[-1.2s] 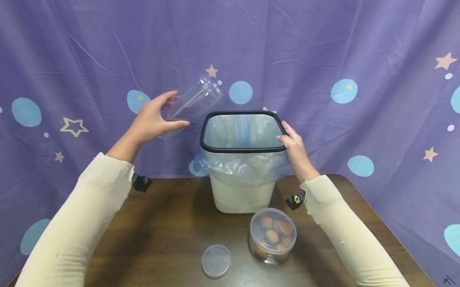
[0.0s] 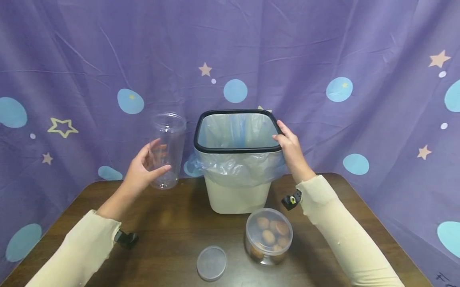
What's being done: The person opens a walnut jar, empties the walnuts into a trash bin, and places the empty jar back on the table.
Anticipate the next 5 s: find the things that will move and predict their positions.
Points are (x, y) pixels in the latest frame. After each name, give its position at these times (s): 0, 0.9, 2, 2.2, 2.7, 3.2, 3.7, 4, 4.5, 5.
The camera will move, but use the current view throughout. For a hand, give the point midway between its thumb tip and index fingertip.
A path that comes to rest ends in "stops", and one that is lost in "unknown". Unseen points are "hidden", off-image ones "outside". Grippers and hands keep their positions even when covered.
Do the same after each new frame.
tall empty clear plastic jar: (167, 151) (174, 183) (181, 199) (182, 201) stops
left hand: (160, 153) (169, 187) (176, 203) (178, 205) (177, 206) (177, 208) (171, 208) (165, 212) (161, 221) (163, 234)
right hand: (271, 127) (271, 128) (271, 128) (271, 128) (271, 128) (271, 128) (272, 128) (277, 132) (282, 149) (283, 168)

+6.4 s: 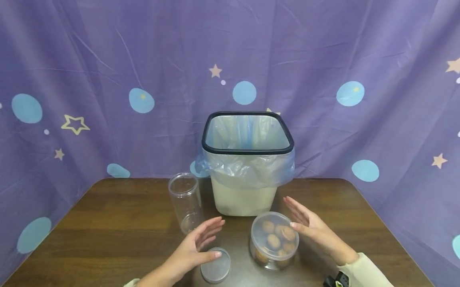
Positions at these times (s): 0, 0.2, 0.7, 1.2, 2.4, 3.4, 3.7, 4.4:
left hand: (215, 235) (219, 233) (232, 230) (245, 229) (255, 231) (256, 235) (256, 233) (253, 227)
right hand: (284, 210) (285, 214) (285, 224) (285, 231) (280, 236) (280, 239) (280, 236) (279, 226)

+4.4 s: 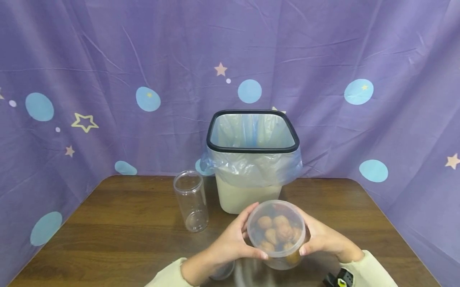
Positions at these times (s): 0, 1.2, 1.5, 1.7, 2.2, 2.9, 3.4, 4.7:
wide clear jar of walnuts: (277, 237) (270, 235) (267, 231) (265, 228) (264, 227) (263, 228) (263, 228) (263, 222)
wide translucent screw lid: (276, 228) (268, 227) (265, 223) (263, 220) (263, 219) (262, 220) (262, 220) (261, 214)
left hand: (257, 226) (249, 224) (246, 221) (246, 218) (245, 215) (246, 217) (246, 218) (246, 213)
right hand: (283, 225) (275, 223) (273, 220) (271, 220) (269, 224) (264, 225) (263, 225) (262, 221)

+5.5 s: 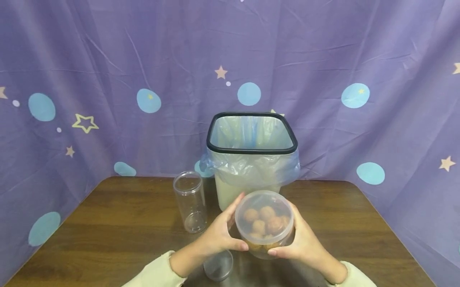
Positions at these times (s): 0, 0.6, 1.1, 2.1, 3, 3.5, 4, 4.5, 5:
wide clear jar of walnuts: (264, 226) (259, 233) (259, 235) (259, 236) (258, 230) (256, 228) (254, 226) stops
wide translucent screw lid: (264, 217) (259, 224) (258, 227) (258, 226) (255, 222) (254, 220) (252, 219) stops
right hand: (268, 223) (264, 229) (265, 230) (264, 229) (259, 226) (256, 224) (253, 224) stops

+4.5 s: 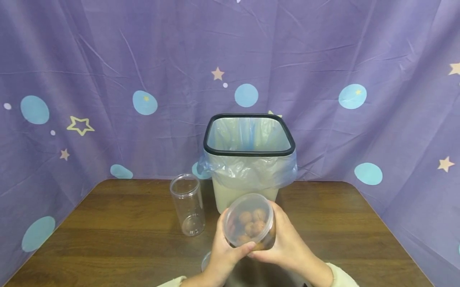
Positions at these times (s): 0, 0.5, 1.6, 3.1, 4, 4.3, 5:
wide clear jar of walnuts: (251, 226) (250, 227) (256, 227) (250, 245) (249, 246) (249, 242) (251, 232)
wide translucent screw lid: (249, 220) (248, 221) (254, 219) (246, 238) (246, 239) (245, 234) (249, 223)
left hand: (238, 223) (237, 223) (233, 228) (226, 230) (227, 233) (227, 230) (232, 222)
right hand: (250, 226) (248, 227) (255, 225) (253, 240) (251, 241) unknown

